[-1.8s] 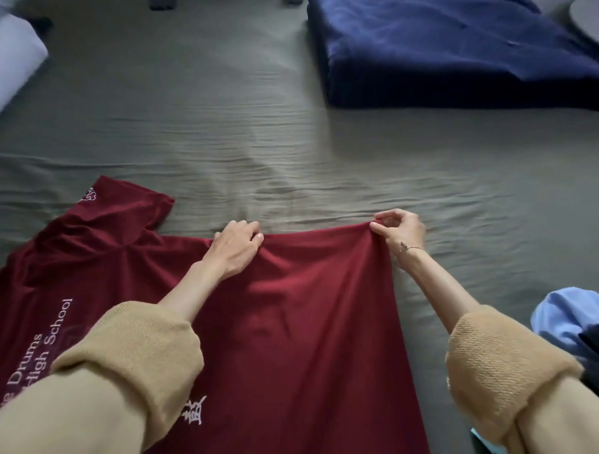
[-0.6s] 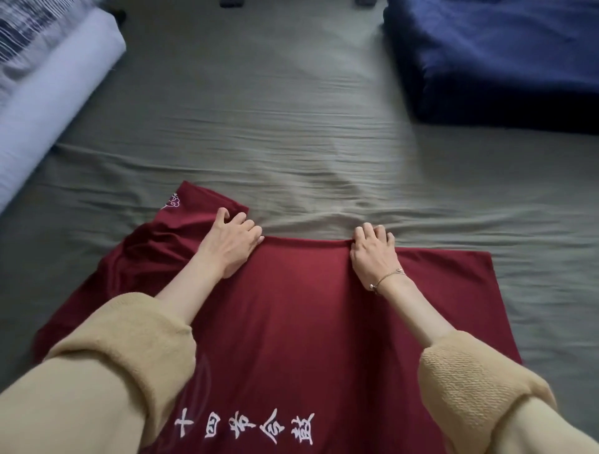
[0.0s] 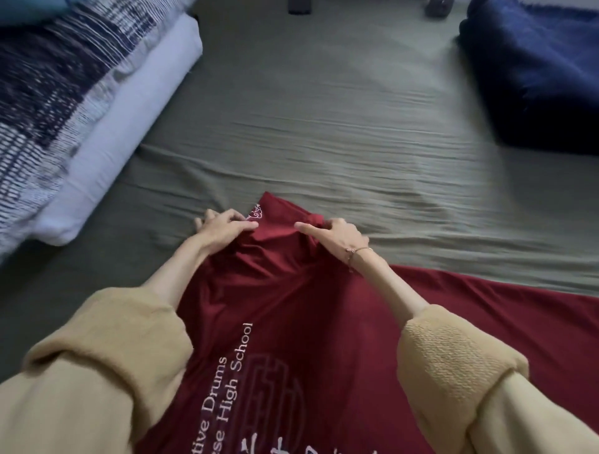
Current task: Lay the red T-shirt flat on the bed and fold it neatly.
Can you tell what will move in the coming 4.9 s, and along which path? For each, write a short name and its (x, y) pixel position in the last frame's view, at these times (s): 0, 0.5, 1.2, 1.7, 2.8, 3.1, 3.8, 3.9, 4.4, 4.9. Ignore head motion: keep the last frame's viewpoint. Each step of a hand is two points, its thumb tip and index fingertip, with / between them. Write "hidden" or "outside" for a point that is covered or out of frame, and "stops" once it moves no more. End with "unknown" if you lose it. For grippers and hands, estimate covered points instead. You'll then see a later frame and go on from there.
red T-shirt with white lettering: (337, 412) (335, 373) (319, 359) (319, 380) (336, 428) (337, 452) outside outside outside outside
left hand: (255, 222)/(247, 224) (252, 221)/(236, 223) (239, 215)/(236, 232) (202, 258)/(202, 266) (150, 314)/(147, 314) (104, 365)/(105, 365) outside outside outside outside
right hand: (293, 223)/(314, 242) (301, 202)/(314, 211) (293, 183)/(302, 182) (299, 193)/(309, 193) (177, 334)/(181, 285) (137, 409)/(159, 355) outside outside outside outside

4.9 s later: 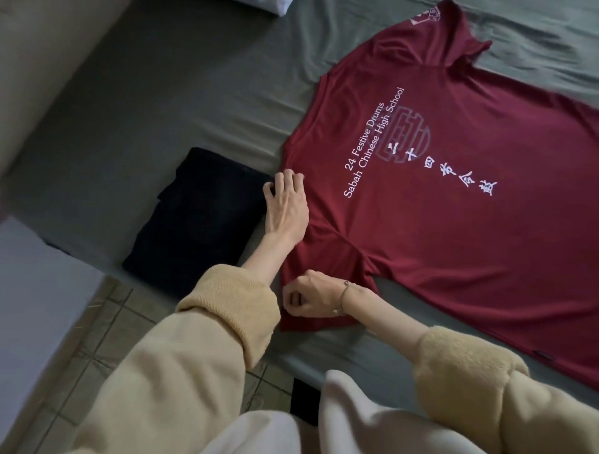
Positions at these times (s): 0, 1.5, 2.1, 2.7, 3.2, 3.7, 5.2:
red T-shirt with white lettering: (468, 183) (480, 196) (472, 208) (469, 239) (476, 239) (478, 238) (478, 168)
left hand: (303, 195)/(299, 172) (420, 297)/(425, 290) (473, 311)/(473, 302) (389, 284)/(411, 249) (366, 291)/(384, 251) (378, 281)/(388, 254) (512, 204)/(496, 195)
right hand: (292, 306)/(291, 309) (550, 349)/(557, 328) (567, 308)/(562, 295) (545, 365)/(555, 312) (536, 369)/(569, 318) (557, 352)/(572, 327) outside

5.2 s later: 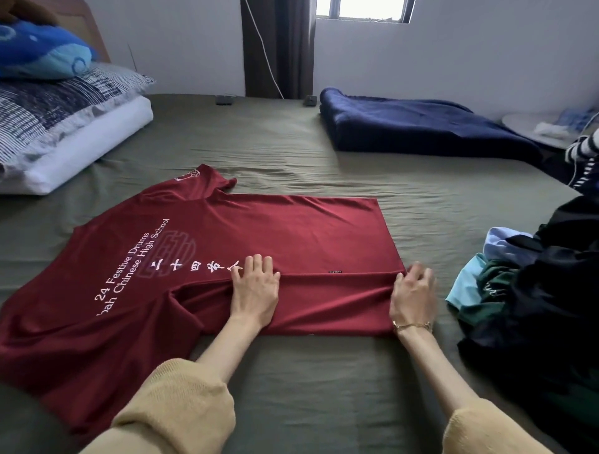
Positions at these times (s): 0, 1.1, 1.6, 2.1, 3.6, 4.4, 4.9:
red T-shirt with white lettering: (234, 253) (232, 265) (210, 270) (226, 261) (215, 251) (233, 250) (231, 265)
left hand: (275, 272)/(267, 270) (217, 285)/(236, 269) (51, 326)/(76, 319) (60, 287)/(56, 290) (68, 267)/(74, 268) (75, 279)/(65, 267) (114, 322)/(147, 271)
right hand: (404, 278)/(412, 276) (268, 302)/(253, 278) (151, 309)/(122, 303) (171, 266)/(194, 239) (148, 214)/(158, 210) (195, 256)/(198, 240) (284, 291)/(288, 260)

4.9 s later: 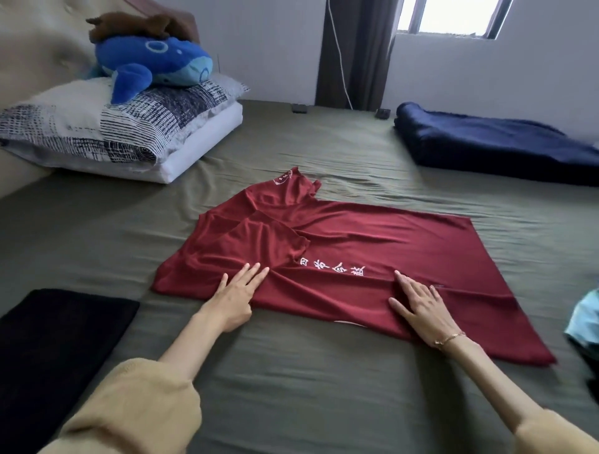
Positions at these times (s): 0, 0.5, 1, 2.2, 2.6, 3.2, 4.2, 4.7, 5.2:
red T-shirt with white lettering: (342, 267) (347, 265) (342, 266) (365, 357) (365, 357) (360, 341) (370, 337) (353, 348) (344, 341)
left hand: (240, 303)/(266, 261) (231, 304)/(250, 255) (211, 306)/(234, 257) (169, 428)/(203, 351) (212, 387)/(218, 345) (270, 307)/(282, 274) (212, 360)/(232, 351) (288, 316)/(294, 313) (330, 254)/(341, 239)
right hand: (389, 298)/(392, 269) (409, 289)/(404, 275) (469, 343)/(429, 291) outside/(554, 407) (519, 421)/(509, 385) (434, 326)/(425, 312) (318, 347)/(285, 341) (361, 311)/(339, 300) (453, 265)/(442, 250)

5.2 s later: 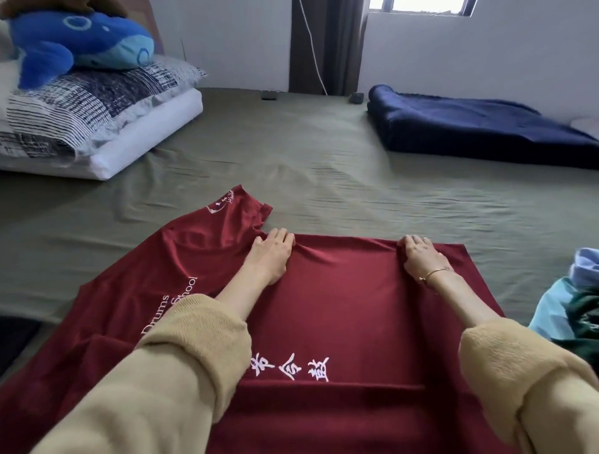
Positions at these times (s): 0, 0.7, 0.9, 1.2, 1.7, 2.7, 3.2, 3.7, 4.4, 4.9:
red T-shirt with white lettering: (295, 346) (294, 355) (293, 366) (288, 376) (285, 381) (286, 375) (295, 374) (290, 378) (286, 365) (281, 380)
left hand: (278, 252)/(292, 234) (264, 258)/(269, 240) (243, 280)/(252, 269) (230, 320)/(242, 301) (248, 348)/(250, 323) (325, 364)/(311, 320) (265, 333)/(260, 299) (243, 318)/(240, 293) (101, 309)/(129, 320) (121, 306)/(135, 319)
right hand: (413, 257)/(403, 241) (461, 288)/(444, 280) (467, 311)/(455, 311) (508, 358)/(494, 353) (512, 429)/(516, 406) (449, 363)/(462, 329) (330, 340)/(336, 304) (306, 323)/(319, 296) (181, 277)/(201, 274) (55, 385)/(110, 379)

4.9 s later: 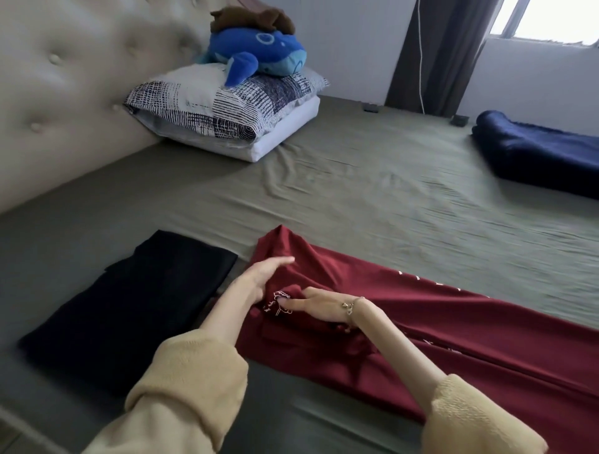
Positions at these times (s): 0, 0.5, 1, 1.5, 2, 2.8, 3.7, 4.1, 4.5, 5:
red T-shirt with white lettering: (431, 342) (433, 343) (420, 340) (422, 342) (417, 338) (424, 341) (436, 345) (433, 339) (420, 337) (431, 343)
left hand: (295, 258)/(297, 271) (278, 264)/(280, 245) (296, 243)/(300, 270) (288, 259)/(283, 277) (310, 272)/(311, 256) (314, 294)/(324, 286) (322, 292)/(302, 299) (308, 262)/(296, 269) (332, 272)/(321, 264) (398, 312)/(394, 310)
right hand: (277, 296)/(291, 307) (293, 310)/(296, 288) (305, 249)/(314, 247) (337, 258)/(351, 268) (334, 267)/(340, 254) (337, 299)/(342, 290) (337, 304)/(356, 313) (340, 277)/(351, 286) (348, 285)/(344, 275) (423, 332)/(427, 329)

